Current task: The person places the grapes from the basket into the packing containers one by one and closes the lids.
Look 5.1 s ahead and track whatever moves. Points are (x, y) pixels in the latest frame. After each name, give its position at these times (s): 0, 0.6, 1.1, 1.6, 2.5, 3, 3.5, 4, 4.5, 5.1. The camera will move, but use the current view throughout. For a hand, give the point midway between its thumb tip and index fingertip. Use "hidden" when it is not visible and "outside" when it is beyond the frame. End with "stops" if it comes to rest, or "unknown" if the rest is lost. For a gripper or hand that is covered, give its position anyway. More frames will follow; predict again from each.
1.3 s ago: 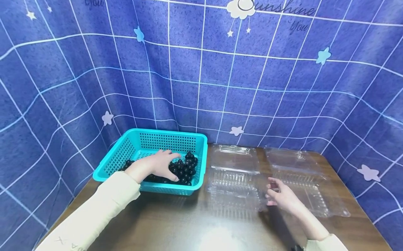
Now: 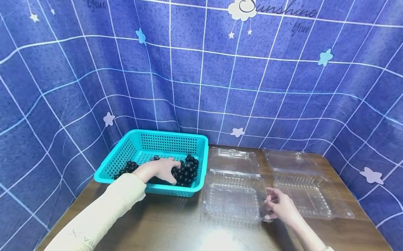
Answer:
large bunch of glossy black grapes: (184, 172) (184, 171) (182, 170) (180, 167) (181, 157) (185, 153) (187, 154) (196, 147) (207, 142) (232, 148)
left hand: (173, 176) (172, 173) (172, 169) (172, 161) (173, 149) (175, 143) (177, 138) (188, 127) (200, 119) (224, 122)

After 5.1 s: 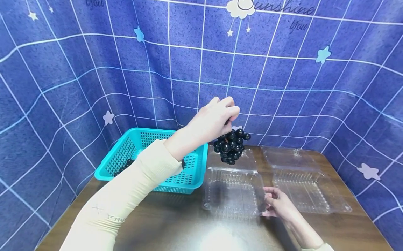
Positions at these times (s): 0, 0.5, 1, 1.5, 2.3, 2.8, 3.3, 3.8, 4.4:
large bunch of glossy black grapes: (230, 145) (245, 155) (253, 169) (253, 175) (242, 193) (239, 195) (236, 196) (235, 196) (234, 194)
left hand: (223, 120) (239, 131) (248, 147) (247, 153) (234, 170) (229, 174) (224, 181) (228, 180) (226, 177)

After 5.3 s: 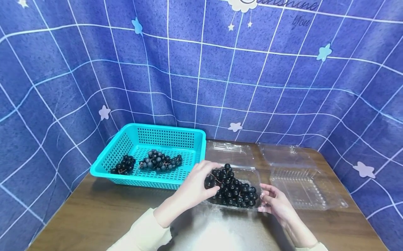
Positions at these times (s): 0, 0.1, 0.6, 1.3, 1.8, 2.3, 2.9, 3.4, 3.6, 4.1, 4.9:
left hand: (216, 178) (214, 179) (207, 187) (191, 198) (192, 200) (197, 195) (200, 195) stops
right hand: (256, 191) (256, 191) (257, 191) (257, 191) (257, 192) (257, 192) (258, 192) (258, 192) (258, 192) (258, 193) (252, 183)

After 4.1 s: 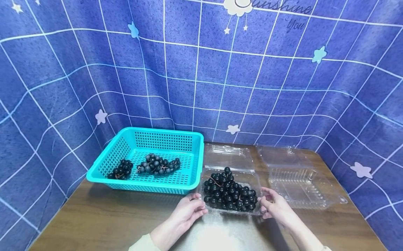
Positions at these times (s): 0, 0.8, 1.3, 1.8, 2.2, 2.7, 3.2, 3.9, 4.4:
right hand: (257, 195) (251, 185) (249, 169) (248, 153) (249, 142) (248, 141) (246, 150) (247, 159) (246, 160)

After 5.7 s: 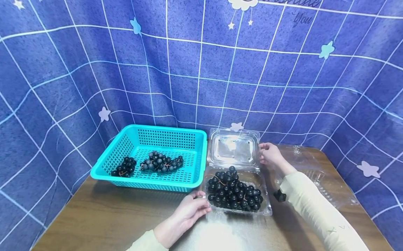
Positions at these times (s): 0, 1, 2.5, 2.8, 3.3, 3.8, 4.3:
right hand: (256, 149) (258, 141) (259, 137) (261, 140) (263, 145) (266, 151) (266, 160)

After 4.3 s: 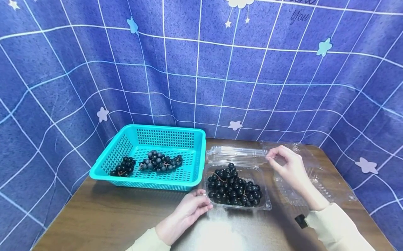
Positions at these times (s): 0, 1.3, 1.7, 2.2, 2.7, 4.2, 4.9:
left hand: (203, 196) (199, 188) (199, 187) (201, 189) (203, 195) (204, 198) (204, 199)
right hand: (264, 158) (262, 191) (260, 200) (259, 204) (259, 205) (262, 202) (260, 202)

